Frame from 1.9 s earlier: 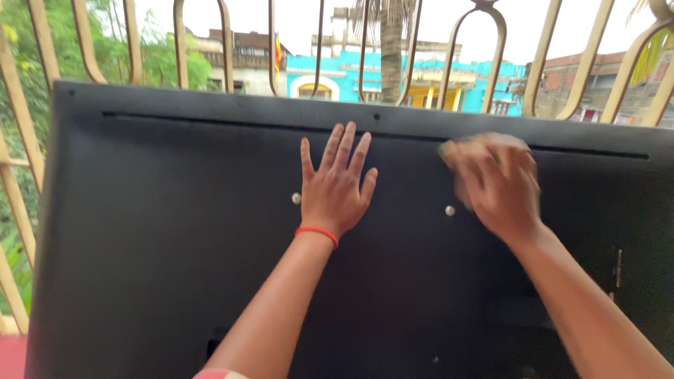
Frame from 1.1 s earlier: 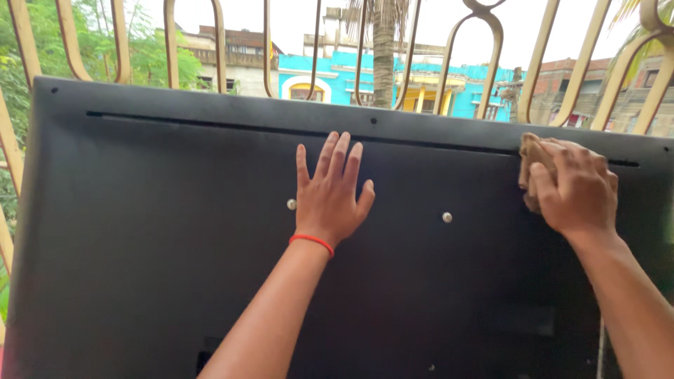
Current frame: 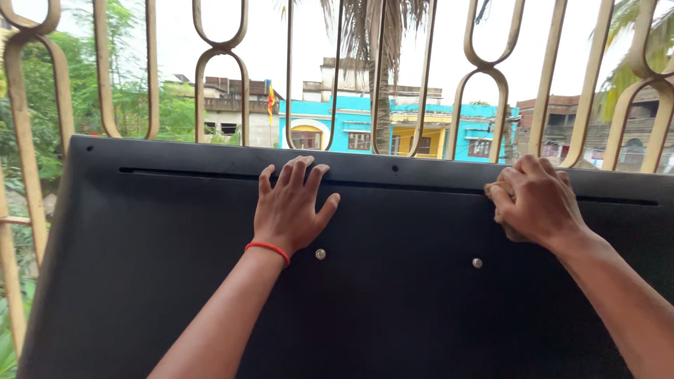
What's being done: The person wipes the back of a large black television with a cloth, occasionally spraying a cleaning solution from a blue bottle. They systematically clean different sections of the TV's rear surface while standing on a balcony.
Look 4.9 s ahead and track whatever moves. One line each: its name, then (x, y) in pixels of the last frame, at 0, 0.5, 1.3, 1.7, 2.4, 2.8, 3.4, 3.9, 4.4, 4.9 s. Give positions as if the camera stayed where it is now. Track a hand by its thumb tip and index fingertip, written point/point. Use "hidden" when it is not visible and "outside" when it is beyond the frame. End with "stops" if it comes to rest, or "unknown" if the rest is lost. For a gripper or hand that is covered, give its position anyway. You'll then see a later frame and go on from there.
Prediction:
brown cleaning cloth: (501, 200) (369, 194) (440, 189) (388, 183) (360, 194) (483, 170) (367, 169) (467, 175) (510, 171) (485, 250)
left hand: (335, 196)/(322, 166) (343, 189)/(342, 159) (329, 190)/(329, 160) (333, 190)/(333, 160) (343, 191)/(326, 151) (338, 192)/(324, 153) (343, 193)/(328, 154) (327, 195)/(317, 157) (307, 194)/(298, 156) (307, 196)/(299, 161)
right hand: (492, 191)/(501, 184) (351, 171)/(357, 163) (428, 182)/(438, 173) (385, 188)/(378, 174) (336, 167)/(335, 144) (473, 153)/(472, 148) (346, 178)/(346, 157) (469, 175)/(462, 165) (511, 157)/(513, 145) (479, 250)/(480, 221)

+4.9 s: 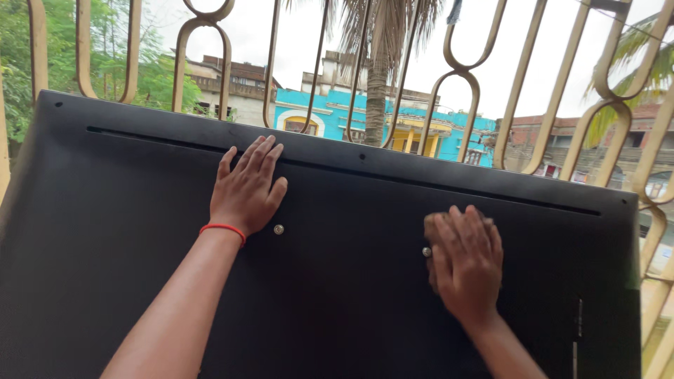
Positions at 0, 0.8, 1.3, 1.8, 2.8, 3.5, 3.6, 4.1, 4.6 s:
brown cleaning cloth: (442, 244) (342, 196) (342, 236) (332, 232) (383, 259) (341, 327) (372, 280) (365, 296) (380, 224)
left hand: (282, 180)/(277, 145) (302, 198)/(288, 154) (298, 200)/(290, 160) (305, 202)/(296, 168) (303, 222)/(306, 190) (304, 238)/(306, 193) stops
right hand: (437, 244)/(440, 218) (314, 188)/(308, 153) (307, 260)/(298, 230) (334, 246)/(327, 225) (378, 272)/(379, 264) (331, 352)/(319, 342) (365, 300)/(358, 291) (345, 313)/(341, 298) (378, 239)/(361, 221)

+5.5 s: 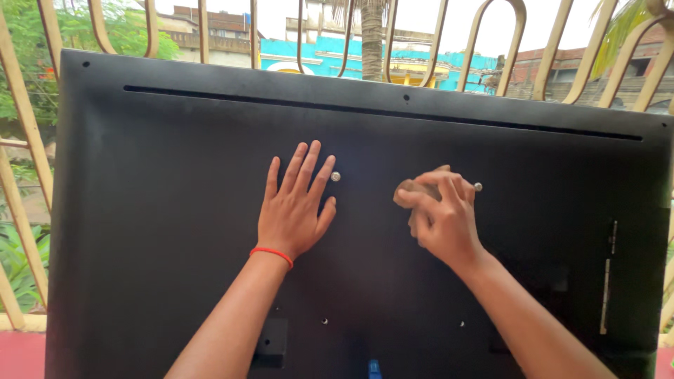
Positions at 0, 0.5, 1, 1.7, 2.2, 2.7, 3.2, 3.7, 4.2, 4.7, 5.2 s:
brown cleaning cloth: (421, 192) (438, 313) (418, 280) (407, 171) (408, 284) (434, 306) (436, 304) (429, 305) (432, 215) (373, 321) (411, 174)
blue spray bottle: (374, 371) (374, 371) (374, 371) (374, 371) (374, 371) outside outside outside hidden hidden hidden
right hand: (417, 207)/(402, 199) (416, 343)/(404, 338) (407, 297)/(396, 296) (389, 179)/(387, 163) (405, 291)/(391, 287) (425, 302)/(411, 305) (431, 299)/(416, 302) (425, 305)/(412, 307) (426, 209)/(413, 207) (352, 358)/(345, 328) (401, 189)/(404, 162)

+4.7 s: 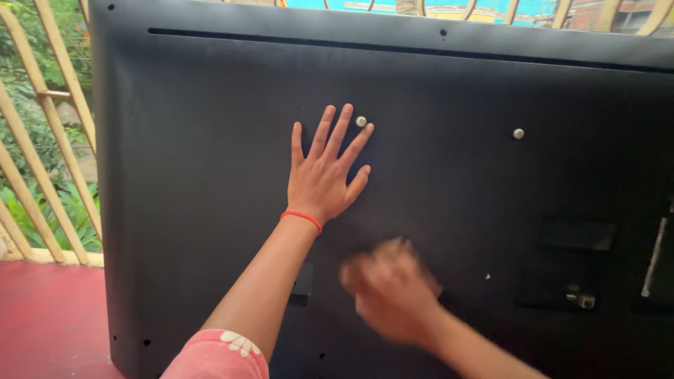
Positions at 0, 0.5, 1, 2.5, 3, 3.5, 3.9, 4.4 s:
brown cleaning cloth: (384, 268) (431, 115) (389, 300) (364, 271) (430, 229) (415, 357) (487, 193) (453, 293)
right hand: (362, 302)/(355, 274) (419, 132)/(423, 101) (389, 333)/(361, 324) (340, 289)/(331, 274) (419, 257)/(404, 249) outside/(376, 376) (474, 207)/(458, 198) (439, 314)/(423, 311)

